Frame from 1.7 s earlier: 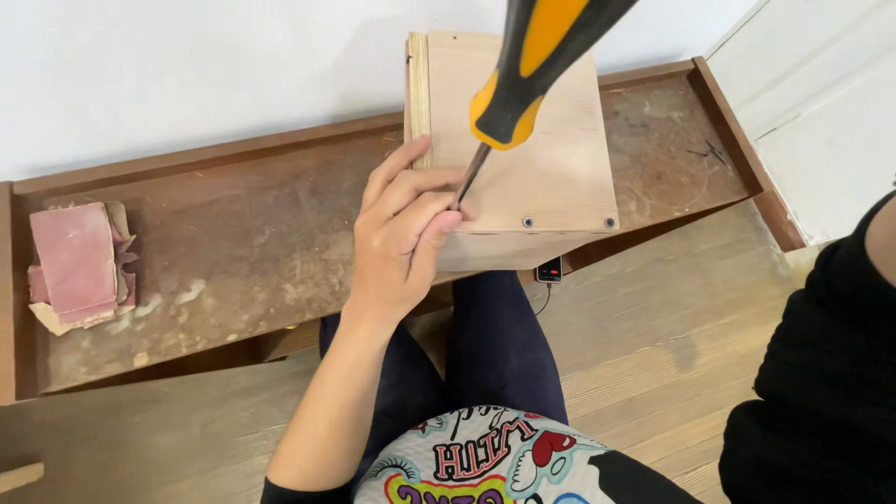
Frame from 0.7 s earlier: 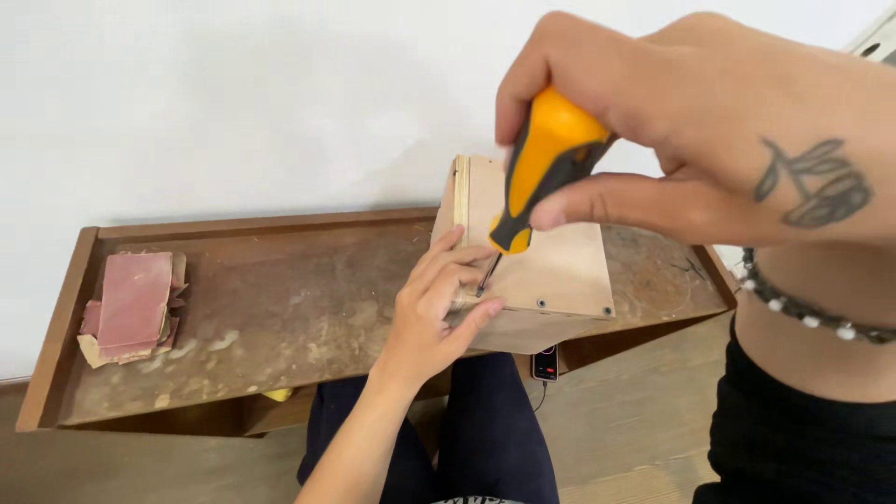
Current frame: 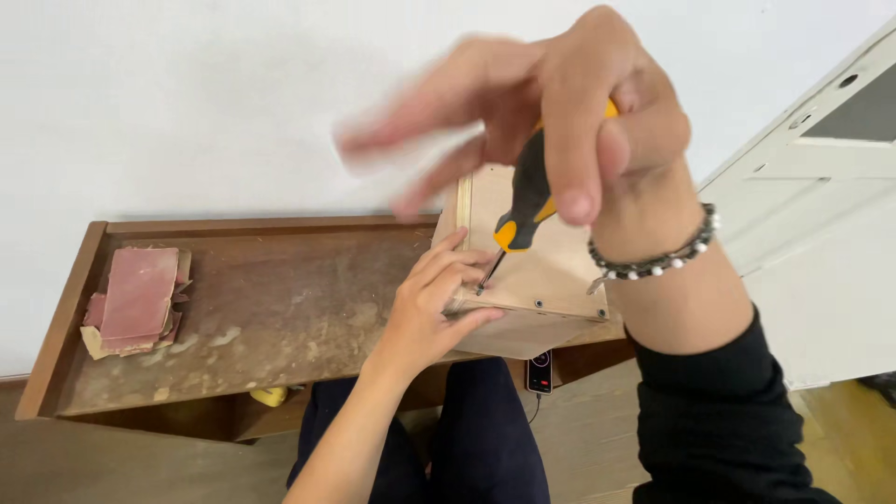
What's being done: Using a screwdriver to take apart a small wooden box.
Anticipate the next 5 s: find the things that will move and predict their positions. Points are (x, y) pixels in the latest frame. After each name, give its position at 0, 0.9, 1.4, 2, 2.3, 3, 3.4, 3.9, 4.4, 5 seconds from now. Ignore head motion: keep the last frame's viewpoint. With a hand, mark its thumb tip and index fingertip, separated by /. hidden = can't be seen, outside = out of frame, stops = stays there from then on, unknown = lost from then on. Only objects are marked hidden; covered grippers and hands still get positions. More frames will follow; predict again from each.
yellow and black screwdriver: (529, 199) (510, 193) (579, 185) (595, 148) (604, 187) (588, 113) (564, 120) (525, 199) (625, 143) (601, 151)
small dark screw: (479, 291) (493, 299) (509, 293) (528, 290) (539, 289) (523, 284) (510, 276) (492, 269) hidden hidden
left hand: (502, 314)/(481, 289) (504, 319)/(483, 287) (554, 267)/(529, 147) (696, 164)/(628, 136) (591, 187)/(594, 223) (687, 87)/(615, 116) (667, 73)/(612, 54) (658, 190)/(616, 127) (457, 253)/(473, 230) (681, 163)/(674, 187)
right hand: (602, 156)/(574, 210) (610, 69)/(567, 170) (657, 123)/(608, 73) (498, 329)/(534, 279) (495, 321)/(533, 273) (519, 286)/(491, 260) (483, 276)/(492, 290) (494, 279)/(477, 288) (508, 283)/(532, 291) (499, 281)/(503, 298)

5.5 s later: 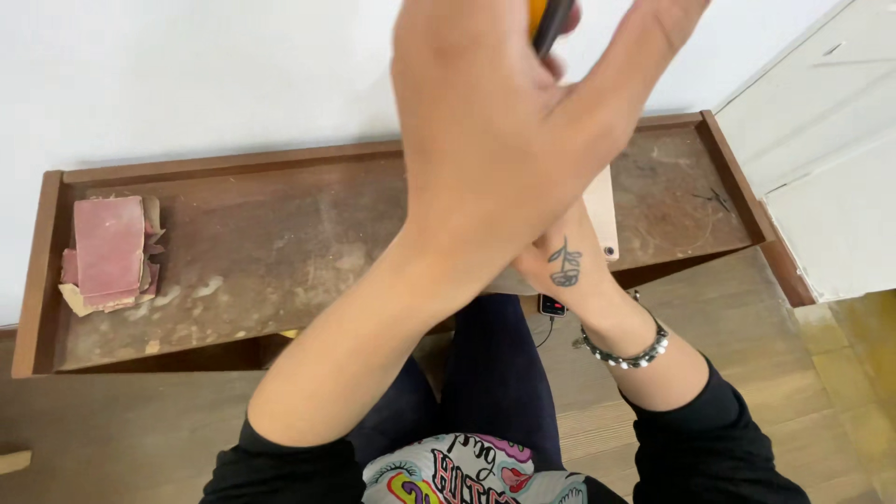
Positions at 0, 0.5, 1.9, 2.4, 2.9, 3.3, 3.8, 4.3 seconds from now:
yellow and black screwdriver: (549, 25) (523, 69) (680, 134) (508, 109) outside (509, 52) (575, 28) outside
left hand: (746, 21)/(646, 62) outside outside/(797, 84) outside outside outside (769, 30)/(651, 32) outside/(607, 1)
right hand: (471, 231)/(460, 231) (469, 204)/(453, 231) (476, 208)/(475, 229) (452, 213)/(434, 220) (469, 202)/(479, 230) (469, 212)/(455, 222) (471, 225)/(469, 224) (470, 219)/(469, 226)

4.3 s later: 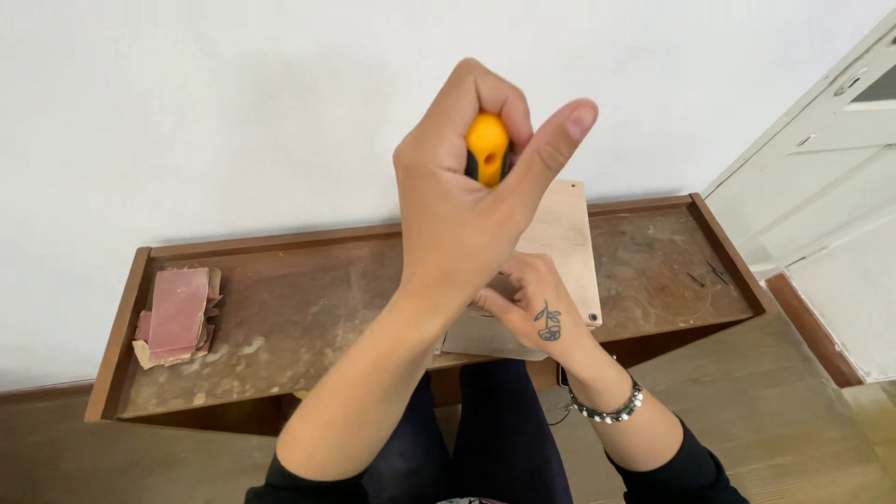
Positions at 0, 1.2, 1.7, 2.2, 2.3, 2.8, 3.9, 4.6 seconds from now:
yellow and black screwdriver: (487, 154) (476, 246) (569, 253) (678, 252) (698, 292) (665, 364) (574, 322) (586, 404)
small plywood box: (529, 263) (529, 263) (529, 263) (529, 263) (529, 263) (517, 260) (420, 270) (419, 270)
left hand: (583, 115)/(518, 154) (518, 147)/(482, 193) (761, 173)/(682, 208) (617, 261)/(604, 168) (624, 329)/(632, 267) (551, 335)/(559, 325) (461, 330)/(412, 297) (446, 354)/(409, 357)
right hand: (467, 286)/(467, 292) (614, 190)/(550, 173) (623, 213)/(577, 215) (653, 342)/(620, 363) (651, 358)/(615, 373) (616, 366)/(605, 360) (542, 340)/(523, 356) (607, 382)/(554, 399)

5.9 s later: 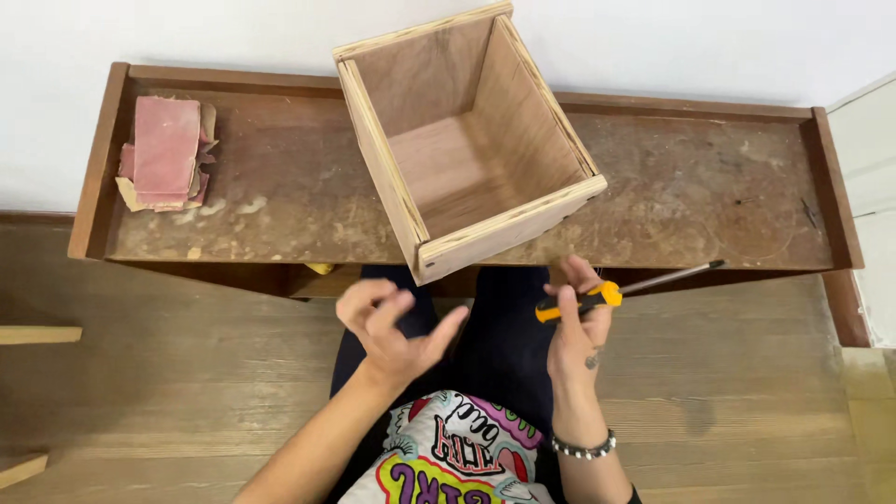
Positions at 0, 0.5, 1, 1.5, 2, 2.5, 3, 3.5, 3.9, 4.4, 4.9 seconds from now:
yellow and black screwdriver: (605, 295) (592, 231) (587, 263) (532, 319) (649, 201) (603, 222) (585, 232) (587, 223) (564, 237) (598, 201) (621, 223)
small plywood box: (462, 143) (465, 138) (477, 148) (468, 157) (485, 141) (464, 126) (453, 123) (454, 122) (451, 125) (466, 135) (444, 133)
left hand: (459, 310)/(406, 297) (437, 277)/(400, 233) (436, 287)/(380, 209) (365, 210)/(351, 170) (560, 271)/(519, 214) (433, 192)/(456, 180) (526, 251)/(516, 193) (547, 237)/(523, 192) (577, 232)/(513, 203) (459, 212)/(440, 156) (367, 88)/(347, 126)
right hand: (570, 286)/(580, 291) (522, 237)/(565, 242) (519, 251)/(558, 268) (471, 300)/(504, 323) (599, 187)/(614, 212) (540, 226)/(576, 235) (528, 221)/(555, 238) (535, 220)/(560, 234) (522, 236)/(546, 250) (587, 212)/(599, 207) (612, 225)/(607, 226)

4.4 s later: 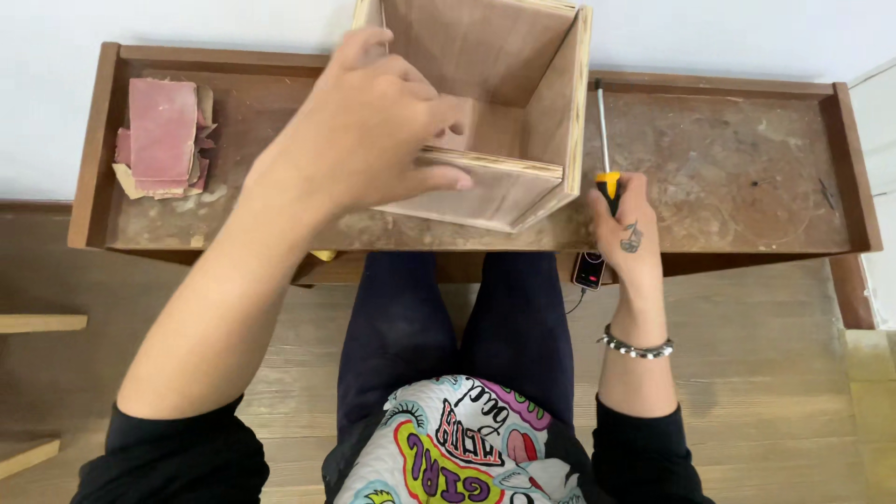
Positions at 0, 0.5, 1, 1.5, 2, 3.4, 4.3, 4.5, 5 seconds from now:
yellow and black screwdriver: (608, 182) (631, 205) (613, 245) (575, 289) (518, 322) (570, 282) (627, 274) (631, 271) (645, 273)
small plywood box: (473, 112) (449, 110) (452, 114) (465, 117) (471, 115) (442, 124) (450, 121) (449, 121) (436, 112)
left hand: (465, 194)/(445, 135) (370, 59)/(348, 103) (392, 142)/(384, 134) (431, 194)/(382, 172) (530, 168)/(482, 149) (426, 4)/(416, 65) (449, 28)/(420, 65) (452, 27)/(416, 67) (576, 239)/(556, 208)
right hand: (596, 193)/(608, 188) (622, 207)/(616, 208) (614, 247)/(596, 242) (573, 295)/(559, 293) (520, 335)/(512, 308) (563, 304)/(586, 270) (642, 281)/(644, 269) (632, 290)/(660, 256) (743, 296)/(700, 265)

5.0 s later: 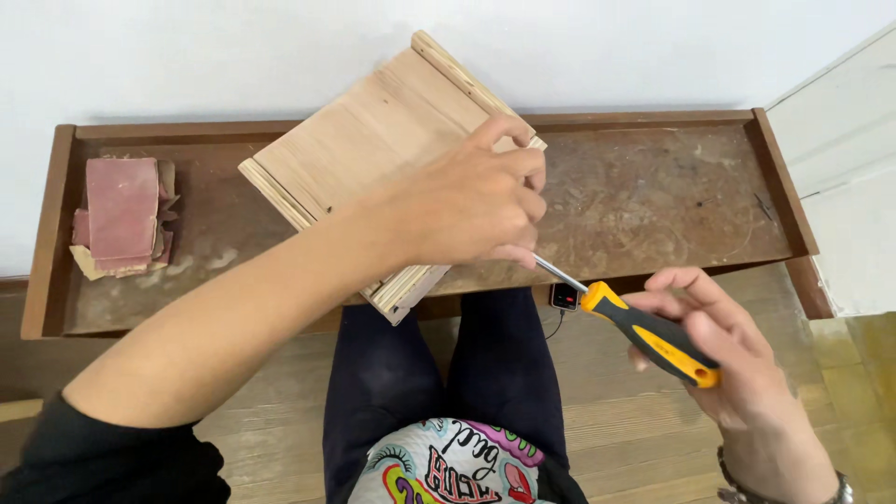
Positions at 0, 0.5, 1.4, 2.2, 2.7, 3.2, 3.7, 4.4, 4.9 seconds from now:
yellow and black screwdriver: (605, 302) (589, 309) (592, 298) (590, 294) (608, 286) (584, 296) (585, 315) (596, 296) (584, 297)
left hand: (536, 278)/(515, 250) (407, 120)/(348, 126) (405, 128)/(362, 149) (401, 124)/(364, 126) (413, 127)/(371, 22) (508, 256)/(496, 237) (494, 278)/(529, 234) (483, 232)/(494, 231) (493, 242)/(496, 233)
right hand: (693, 318)/(653, 290) (640, 332)/(601, 319) (604, 311)/(614, 309) (596, 321)/(606, 281) (618, 301)/(633, 290) (708, 278)/(622, 282) (618, 354)/(628, 348) (625, 333)/(647, 330) (618, 318)/(605, 300)

